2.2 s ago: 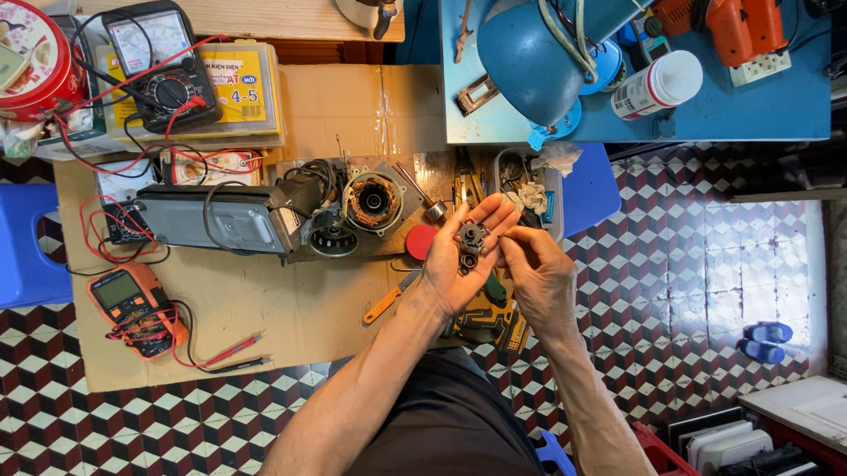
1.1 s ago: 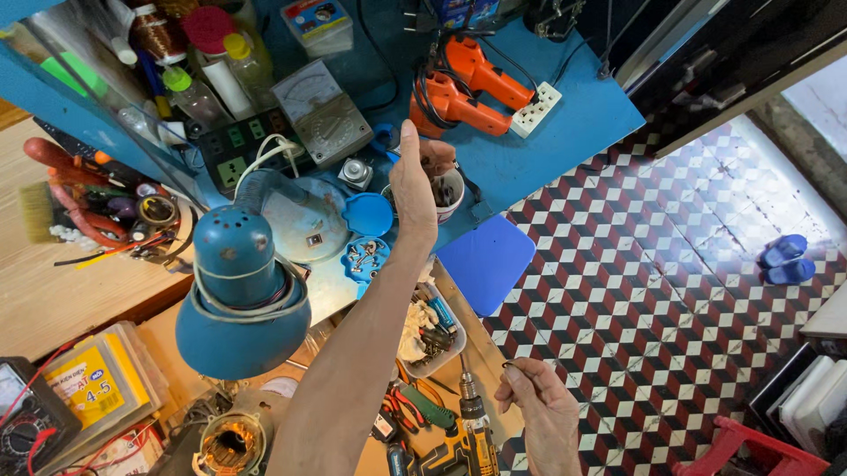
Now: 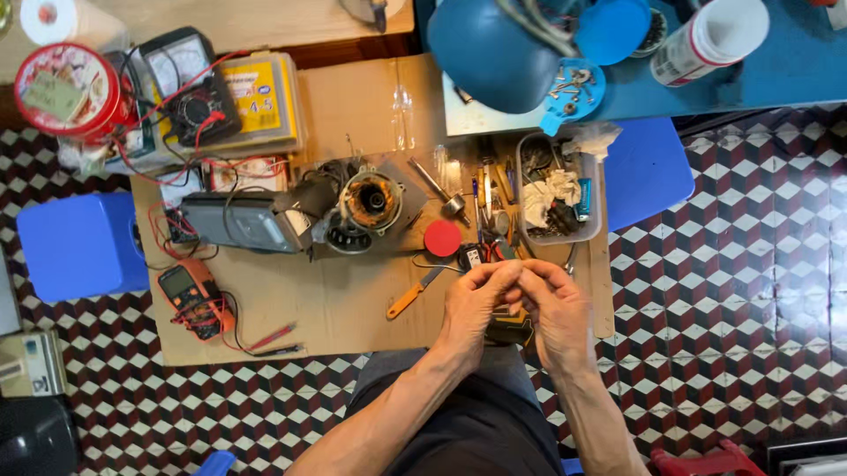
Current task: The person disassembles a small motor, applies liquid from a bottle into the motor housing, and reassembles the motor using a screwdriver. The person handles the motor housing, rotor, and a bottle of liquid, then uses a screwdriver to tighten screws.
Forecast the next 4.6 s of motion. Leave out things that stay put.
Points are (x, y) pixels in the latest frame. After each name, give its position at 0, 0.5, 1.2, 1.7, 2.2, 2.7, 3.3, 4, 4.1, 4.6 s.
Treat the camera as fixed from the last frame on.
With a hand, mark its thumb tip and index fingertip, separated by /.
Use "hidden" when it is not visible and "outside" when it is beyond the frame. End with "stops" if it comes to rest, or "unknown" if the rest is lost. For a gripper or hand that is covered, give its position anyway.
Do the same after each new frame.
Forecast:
metal motor rotor with shaft: (450, 204) (450, 204) (450, 204) (450, 204) (450, 204) (450, 204) (450, 204) (450, 204) (450, 204) (467, 202)
left hand: (508, 269)/(518, 273) (442, 231)/(446, 230) (520, 115)/(522, 125) (506, 221)/(515, 218) (448, 221)/(464, 231) (439, 233)/(458, 238) (421, 263)/(422, 264) (425, 266)/(426, 259) (423, 267)/(425, 261) (422, 272)/(427, 273)
right hand: (525, 270)/(519, 262) (503, 282)/(499, 274) (542, 251)/(537, 244) (523, 232)/(524, 222) (482, 235)/(482, 225) (477, 245)/(474, 232) (461, 240)/(458, 237) (485, 227)/(487, 225) (474, 219)/(485, 207) (464, 217)/(486, 198)

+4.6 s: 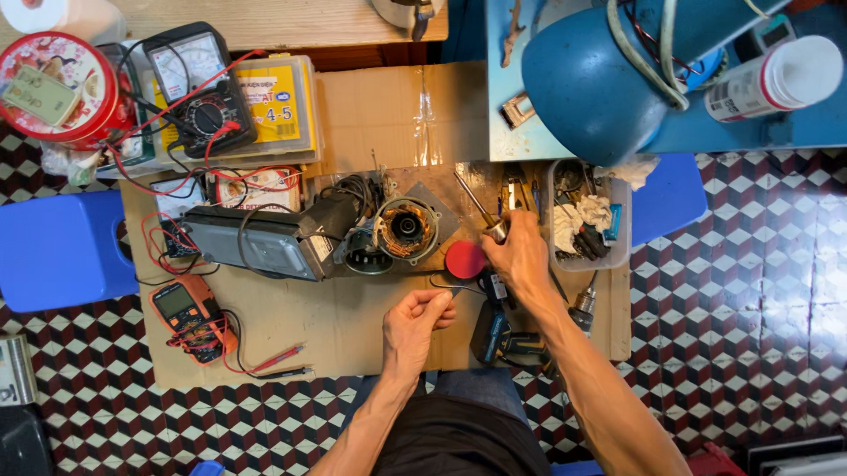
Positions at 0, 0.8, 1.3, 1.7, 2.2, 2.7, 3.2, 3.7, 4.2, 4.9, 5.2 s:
metal motor rotor with shaft: (495, 229) (530, 297) (526, 304) (516, 309) (517, 308) (509, 306) (507, 316) (479, 312) (474, 312) (413, 320) (401, 318)
left hand: (443, 298)/(446, 297) (434, 240)/(438, 231) (431, 242)/(437, 232) (419, 239)/(421, 225) (423, 243)/(427, 228) (466, 280)/(477, 263) (468, 293)/(477, 271) (432, 286)/(452, 279) (429, 288)/(450, 282) (386, 314)/(400, 311) (376, 315)/(389, 314)
right hand: (484, 238)/(507, 219) (509, 301)/(532, 274) (504, 305)/(524, 275) (495, 307)/(514, 280) (495, 305)/(514, 277) (483, 311)/(507, 278) (481, 321)/(505, 286) (491, 334)/(511, 292) (492, 321)/(495, 302) (483, 302)/(484, 293) (471, 234)/(477, 236)

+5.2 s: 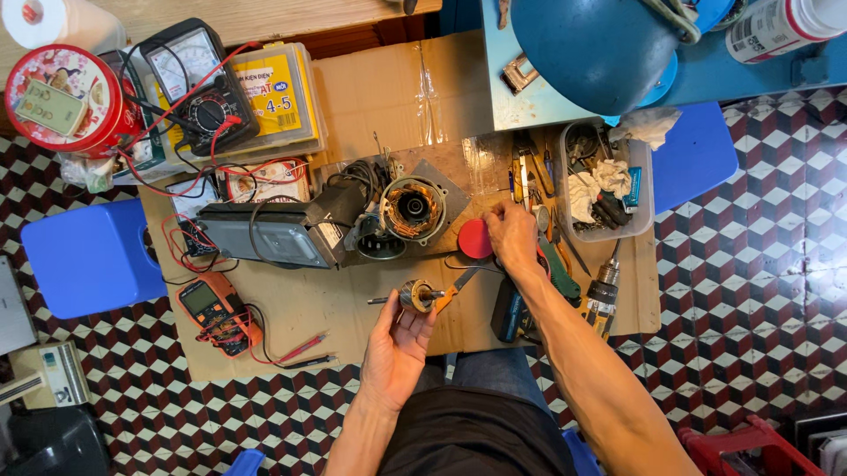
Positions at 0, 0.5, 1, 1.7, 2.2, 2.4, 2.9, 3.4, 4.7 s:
metal motor rotor with shaft: (416, 296) (410, 300) (418, 294) (471, 269) (485, 263) (491, 256) (482, 256) (496, 269) (492, 245)
left hand: (392, 297)/(405, 295) (386, 300)/(401, 295) (395, 294)/(409, 290) (435, 256)/(457, 249) (434, 240)/(469, 228) (440, 235)/(477, 224) (456, 242)/(471, 225) (466, 252)/(484, 238) (466, 228)/(485, 225)
right hand: (485, 210)/(491, 212) (487, 200)/(497, 210) (513, 183)/(510, 189) (528, 275)/(530, 267) (529, 268)/(525, 251) (535, 261)/(531, 247) (523, 272)/(526, 242) (529, 264)/(524, 259) (528, 257)/(521, 243)

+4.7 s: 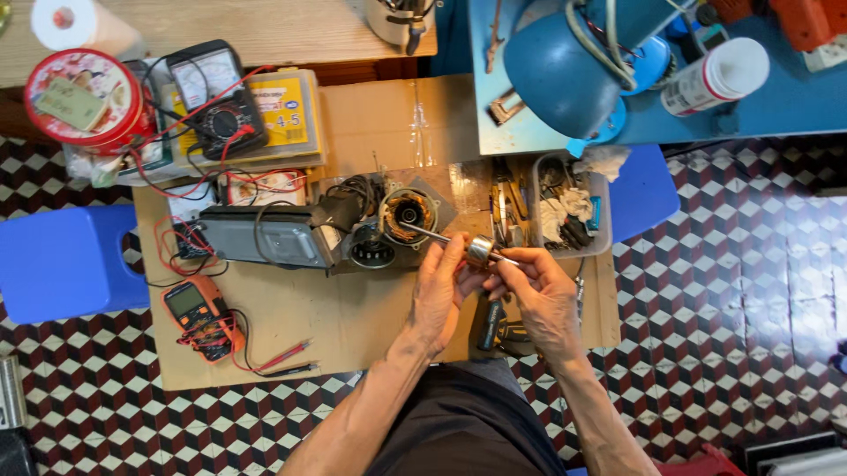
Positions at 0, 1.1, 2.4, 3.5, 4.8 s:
metal motor rotor with shaft: (476, 250) (450, 293) (488, 235) (442, 222) (442, 222)
left hand: (453, 240)/(468, 238) (418, 282)/(442, 276) (355, 272)/(389, 268) (481, 242)/(502, 250) (524, 245)/(526, 237)
right hand: (505, 266)/(499, 255) (504, 305)/(500, 279) (500, 238)/(506, 221) (604, 255)/(580, 241) (572, 188)/(565, 181)

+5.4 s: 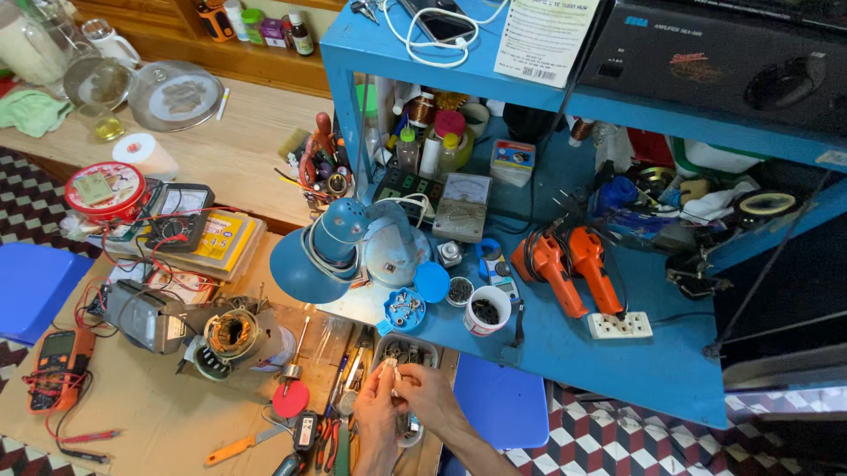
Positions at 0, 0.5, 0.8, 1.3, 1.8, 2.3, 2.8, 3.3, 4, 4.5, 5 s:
clear oil bottle with green cap: (406, 149) (406, 149) (399, 149) (421, 145) (412, 449) outside hidden hidden hidden outside outside
crumpled white tissue: (389, 372) (411, 367) (428, 364) (428, 364) (428, 364) (428, 364) (492, 429) (609, 470) (518, 410) outside (402, 401)
left hand: (386, 369)/(391, 362) (404, 366)/(398, 353) (406, 394)/(382, 371) (393, 431)/(379, 405) outside/(377, 423) outside outside outside/(297, 463) outside/(315, 455) outside/(313, 453) outside/(294, 468)
right hand: (393, 382)/(390, 374) (400, 141)/(415, 117) (392, 143)/(404, 126) (440, 123)/(453, 117) (435, 430)/(456, 400) outside (508, 421)/(523, 412) outside (526, 415)/(531, 410) outside (411, 430)/(416, 422)

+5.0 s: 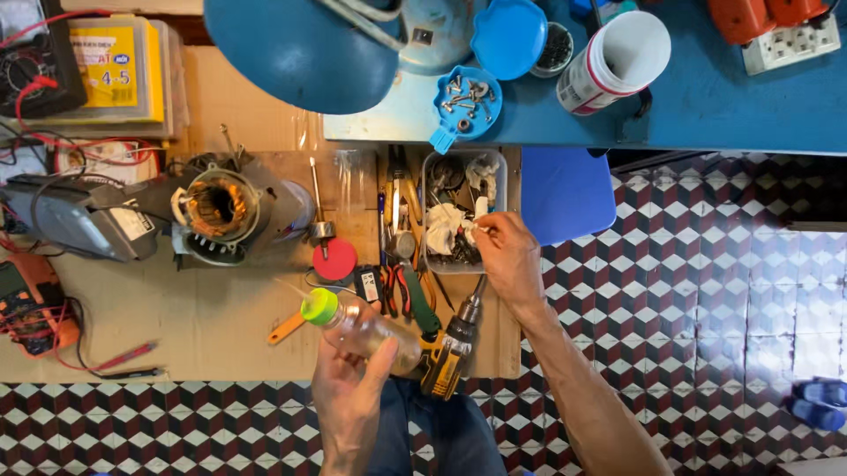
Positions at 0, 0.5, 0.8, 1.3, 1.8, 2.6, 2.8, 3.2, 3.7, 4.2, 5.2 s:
clear oil bottle with green cap: (367, 335) (368, 274) (361, 282) (369, 270) (315, 263) (276, 240) (280, 241) (280, 234) (264, 224) (254, 211) (243, 203)
crumpled white tissue: (480, 212) (464, 176) stops
left hand: (388, 350)/(363, 317) (389, 293)/(366, 262) (378, 289)/(358, 254) (354, 288)/(384, 262) (267, 263)/(203, 178) (287, 261)/(252, 168) (288, 267)/(253, 171) (289, 264)/(254, 169) (294, 258)/(260, 172) (299, 255)/(262, 171) (306, 251)/(262, 169)
right hand: (476, 241)/(477, 232) (435, 267)/(444, 260) (441, 268)/(436, 243) (374, 315)/(421, 263) (305, 287)/(368, 262) (262, 250)/(313, 222) (263, 252)/(317, 222) (266, 248)/(318, 217) (252, 235)/(294, 196) (237, 217)/(282, 174) (233, 210)/(269, 168)

